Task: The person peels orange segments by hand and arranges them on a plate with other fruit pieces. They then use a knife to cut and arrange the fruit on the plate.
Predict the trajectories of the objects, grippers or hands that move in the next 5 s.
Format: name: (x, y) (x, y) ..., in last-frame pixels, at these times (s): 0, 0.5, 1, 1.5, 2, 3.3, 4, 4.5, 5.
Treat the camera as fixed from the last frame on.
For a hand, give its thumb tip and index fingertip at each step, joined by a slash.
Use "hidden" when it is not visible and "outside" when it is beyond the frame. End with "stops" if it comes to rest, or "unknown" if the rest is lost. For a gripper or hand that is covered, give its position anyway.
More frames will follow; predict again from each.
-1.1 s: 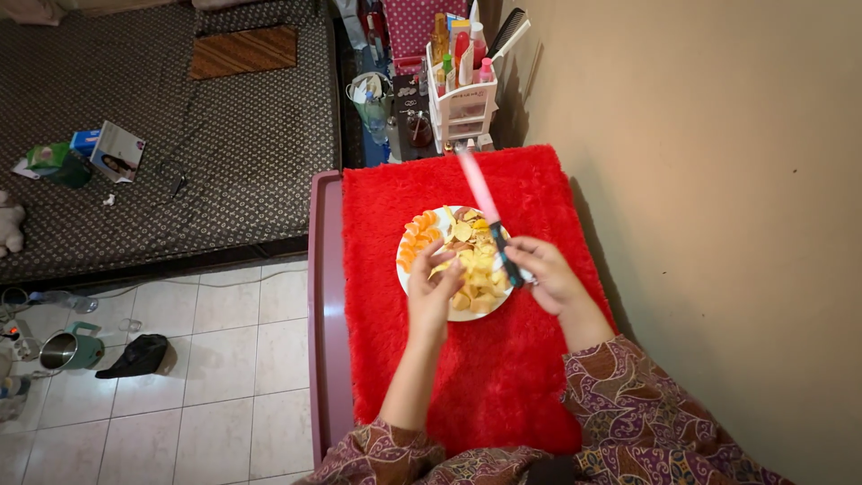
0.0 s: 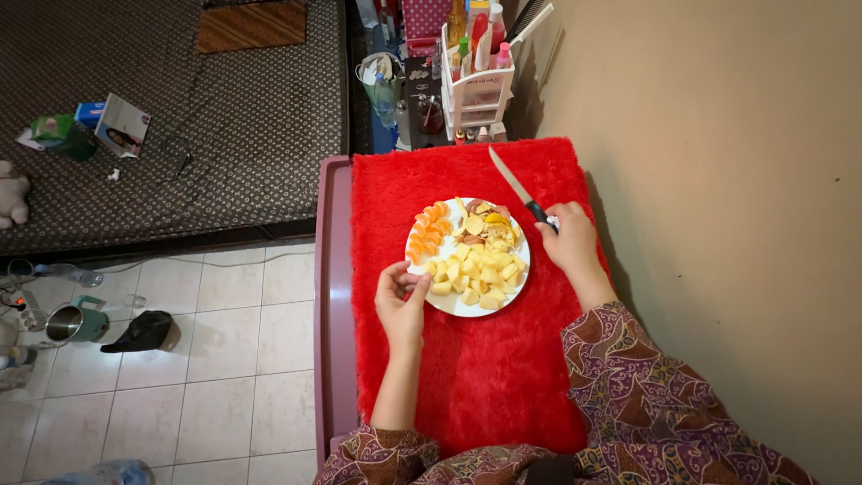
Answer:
knife with dark green handle: (525, 198) (522, 203) (505, 201) stops
crumpled white tissue: (552, 222) (550, 228) hidden hidden hidden hidden (540, 236) stops
bunch of orange peels: (485, 222) (485, 222) (485, 222) (485, 222) (480, 229) (429, 267) (433, 271) (431, 274) (435, 267)
left hand: (426, 276)/(412, 265) (417, 262)/(420, 258) (404, 254)/(421, 242) (409, 240)/(430, 228) (419, 227)/(449, 215) (409, 252)/(429, 236) (411, 250)/(433, 237) (409, 252)/(430, 236) (412, 244)/(432, 229)
right hand: (539, 224)/(548, 214) (540, 227)/(541, 217) (503, 241)/(516, 229) (513, 224)/(517, 220) (493, 225)/(499, 217) (505, 228)/(503, 219) (480, 233)/(475, 222) (499, 226)/(498, 214) (508, 218)/(507, 205)

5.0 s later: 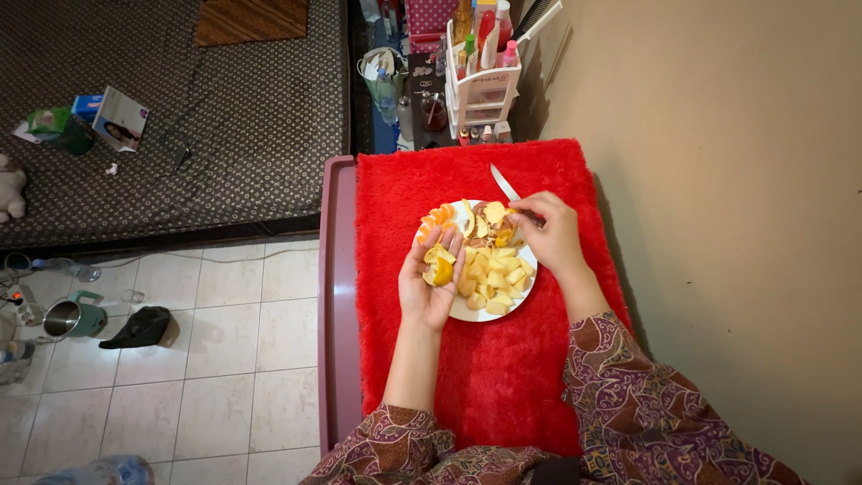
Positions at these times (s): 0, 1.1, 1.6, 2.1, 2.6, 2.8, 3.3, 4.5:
left hand: (416, 242)/(437, 227) (428, 234)/(454, 224) (402, 243)/(418, 224) (415, 241)/(436, 225) (404, 246)/(423, 236) (403, 248)/(422, 235) (407, 249)/(426, 236) (419, 242)/(430, 228)
right hand: (512, 217)/(512, 204) (465, 252)/(460, 237) (491, 246)/(500, 238) (480, 235)/(480, 229) (483, 211)/(485, 206) (467, 212)/(476, 206) (467, 201)/(474, 202) (495, 219)/(500, 210)

